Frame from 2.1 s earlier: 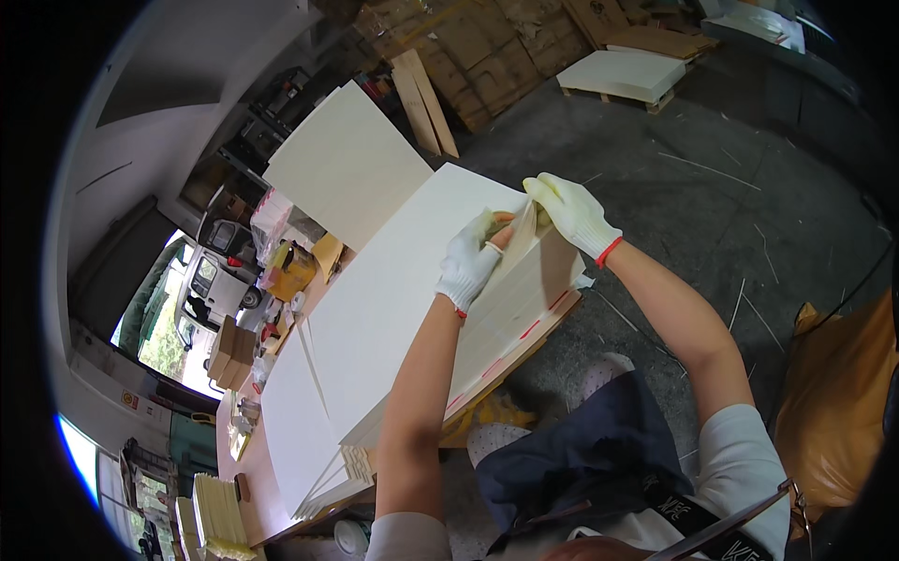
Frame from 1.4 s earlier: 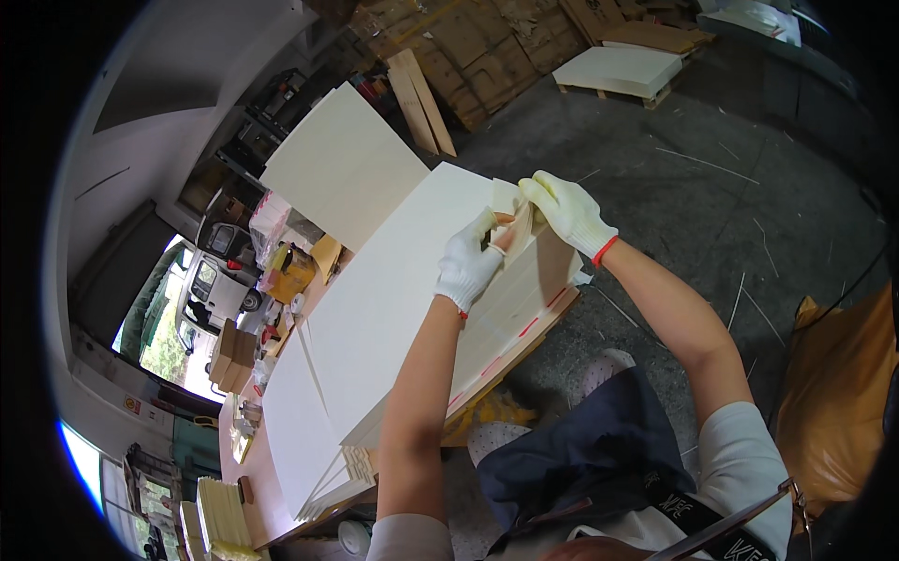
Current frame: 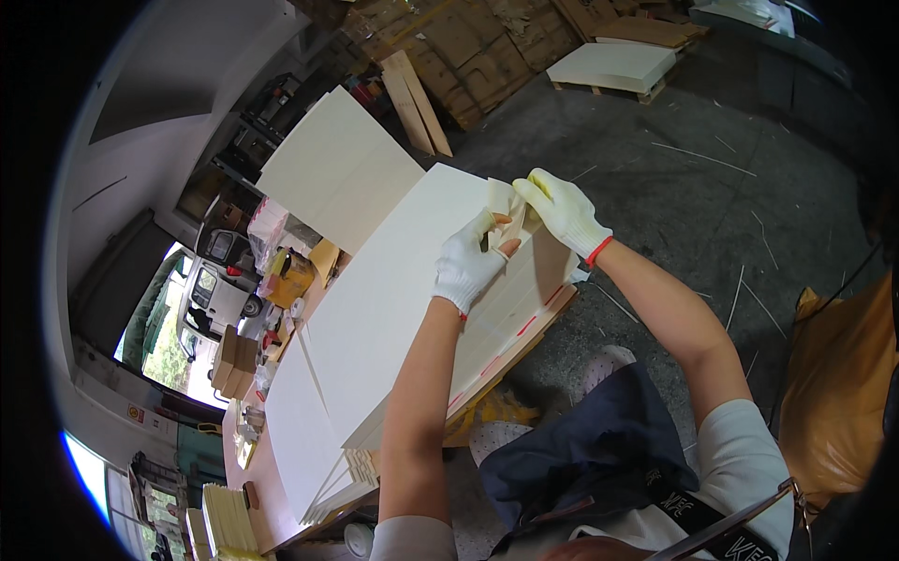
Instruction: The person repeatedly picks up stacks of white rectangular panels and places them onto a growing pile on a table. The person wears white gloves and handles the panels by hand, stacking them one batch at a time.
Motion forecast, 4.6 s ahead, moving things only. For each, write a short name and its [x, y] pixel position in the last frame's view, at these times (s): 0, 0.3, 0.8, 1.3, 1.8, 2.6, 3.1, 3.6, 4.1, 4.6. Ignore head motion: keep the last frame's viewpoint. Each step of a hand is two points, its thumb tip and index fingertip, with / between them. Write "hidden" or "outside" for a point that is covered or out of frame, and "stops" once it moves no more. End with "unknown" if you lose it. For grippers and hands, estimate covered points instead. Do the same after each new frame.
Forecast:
left hand: [512, 242]/[504, 224] [513, 242]/[502, 221] [501, 244]/[505, 209] [504, 225]/[500, 204] [510, 235]/[504, 216] [513, 238]/[507, 215] [503, 230]/[507, 212] [498, 222]/[503, 203] [516, 238]/[510, 220] [498, 232]/[496, 200]
right hand: [517, 184]/[533, 198] [519, 183]/[533, 198] [536, 188]/[561, 196] [521, 211]/[534, 195] [520, 180]/[531, 201] [522, 185]/[528, 196] [522, 188]/[526, 193] [522, 186]/[526, 194] [522, 185]/[532, 195] [521, 188]/[535, 200]

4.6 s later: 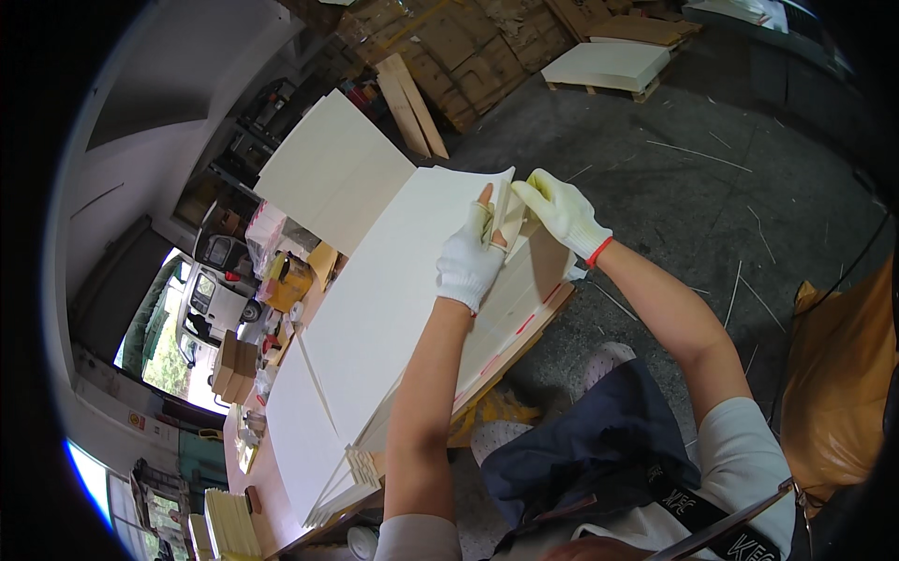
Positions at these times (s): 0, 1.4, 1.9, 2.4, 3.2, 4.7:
batch of white panels: [393, 280] [393, 281] [395, 280] [395, 279] [395, 279] [409, 375]
left hand: [495, 231]/[492, 199] [495, 230]/[503, 215] [512, 237]/[506, 217] [511, 237]/[507, 216] [514, 239]/[507, 218] [411, 435]/[423, 407]
right hand: [517, 187]/[531, 199] [512, 194]/[520, 195] [517, 184]/[521, 195] [519, 188]/[523, 193] [518, 186]/[530, 197] [543, 299]/[531, 306]

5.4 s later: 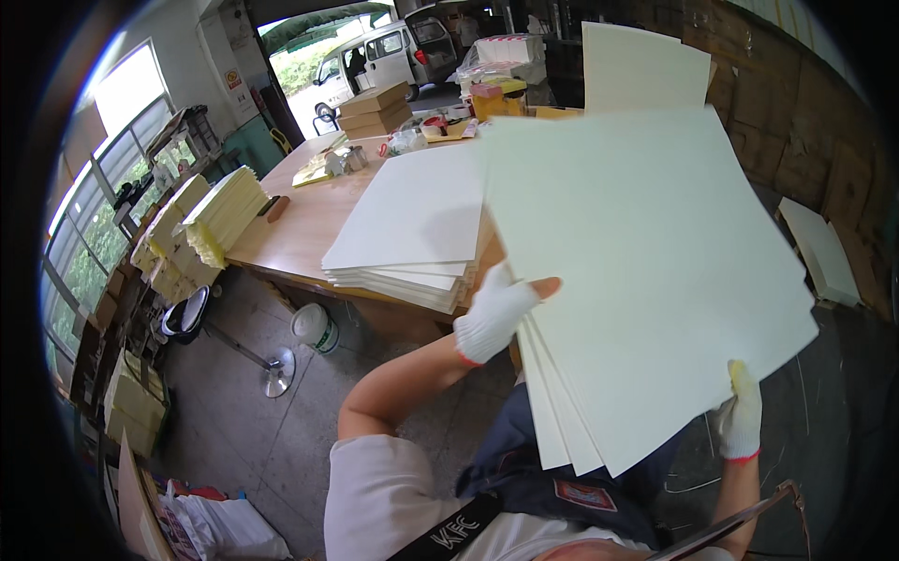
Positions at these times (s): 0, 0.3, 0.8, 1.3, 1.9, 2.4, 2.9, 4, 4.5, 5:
batch of white panels: [639, 266] [464, 166] [415, 201] [420, 200] [499, 194] stops
batch of white panels: hidden [644, 227] [644, 227] [644, 227] [644, 227] [620, 207] stops
left hand: [548, 281]/[541, 262] [364, 251]/[381, 239] [360, 241]/[364, 242] [370, 241]/[375, 242] [605, 279]/[622, 264] [723, 266]/[726, 259] [728, 270]/[736, 263] [734, 281]/[740, 265] [733, 279]/[736, 267] [731, 267]/[736, 263]
right hand: [737, 360]/[722, 345] [636, 215]/[620, 186] [441, 234]/[443, 244] [454, 235]/[451, 243] [732, 305]/[721, 309] [751, 282]/[763, 294] [767, 249]/[758, 271] [770, 260]/[761, 269] stops

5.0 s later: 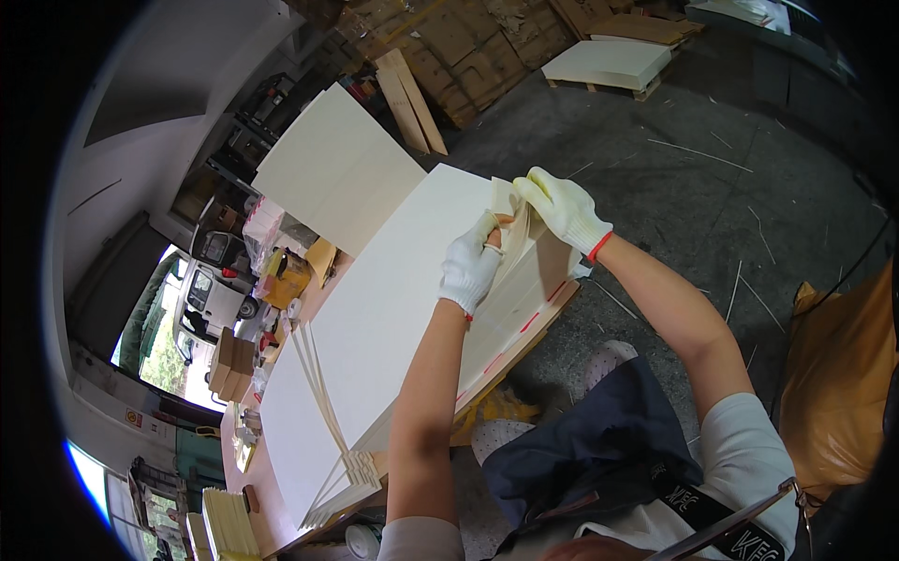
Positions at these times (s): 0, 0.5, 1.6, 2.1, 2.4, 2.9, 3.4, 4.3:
left hand: [499, 235]/[502, 222] [514, 241]/[508, 219] [513, 234]/[510, 212] [517, 233]/[511, 214] [509, 232]/[508, 210] [509, 229]/[510, 211] [522, 240]/[515, 219] [521, 238]/[516, 216]

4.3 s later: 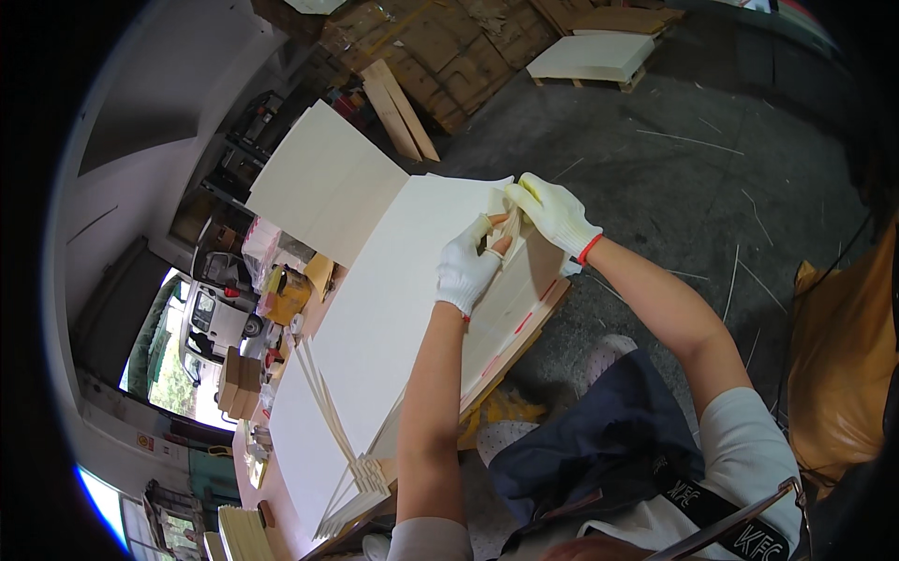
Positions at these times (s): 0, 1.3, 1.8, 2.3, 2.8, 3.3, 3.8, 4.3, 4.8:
batch of white panels: [395, 290] [397, 287] [393, 288] [394, 289] [394, 290] [396, 287] [395, 287] [393, 292] [386, 314]
left hand: [508, 241]/[501, 219] [498, 236]/[493, 215] [500, 238]/[494, 219] [507, 241]/[499, 223] [493, 236]/[495, 218] [506, 240]/[500, 220] [512, 243]/[503, 223] [497, 237]/[482, 198] [454, 399]/[453, 391]
right hand: [511, 190]/[519, 196] [505, 198]/[511, 200] [512, 188]/[515, 200] [511, 193]/[515, 196] [512, 191]/[513, 197] [514, 191]/[516, 196] [514, 192]/[520, 196] [518, 171]/[519, 176] [415, 322]/[414, 318]

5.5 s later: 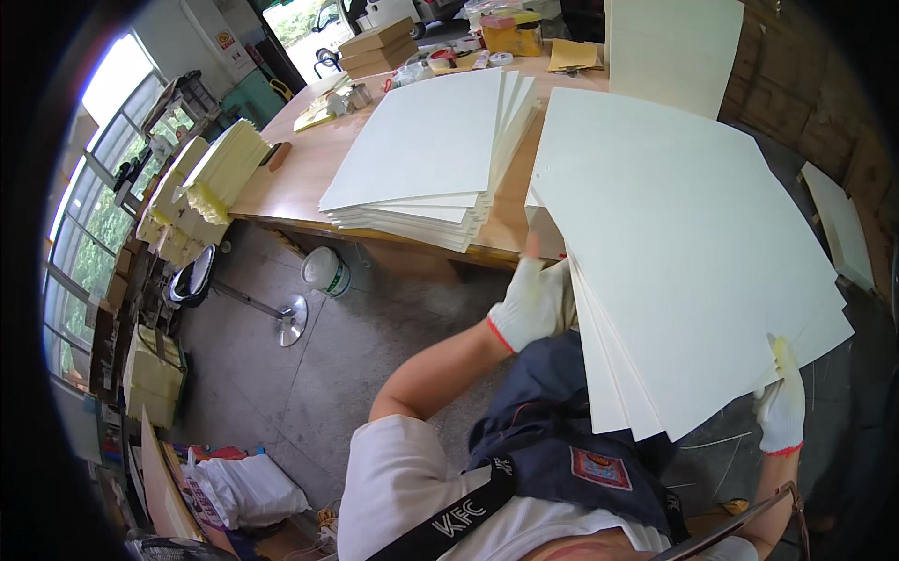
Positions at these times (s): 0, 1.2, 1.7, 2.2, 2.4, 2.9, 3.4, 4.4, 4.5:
batch of white panels: [681, 252] [398, 104] [427, 129] [439, 124] stops
batch of white panels: hidden [671, 177] [671, 177] [671, 177] [671, 177] [658, 155] [665, 153] stops
left hand: [539, 230]/[606, 250] [355, 174]/[355, 171] [367, 176]/[374, 176] [461, 227]/[465, 203] [643, 218]/[661, 202] [755, 220]/[760, 218] [765, 240]/[773, 228] stops
right hand: [783, 340]/[765, 332] [449, 149]/[448, 156] [474, 153]/[472, 163] [675, 300]/[664, 305] [812, 253]/[810, 263] [790, 236]/[795, 245] [805, 230]/[789, 242] stops

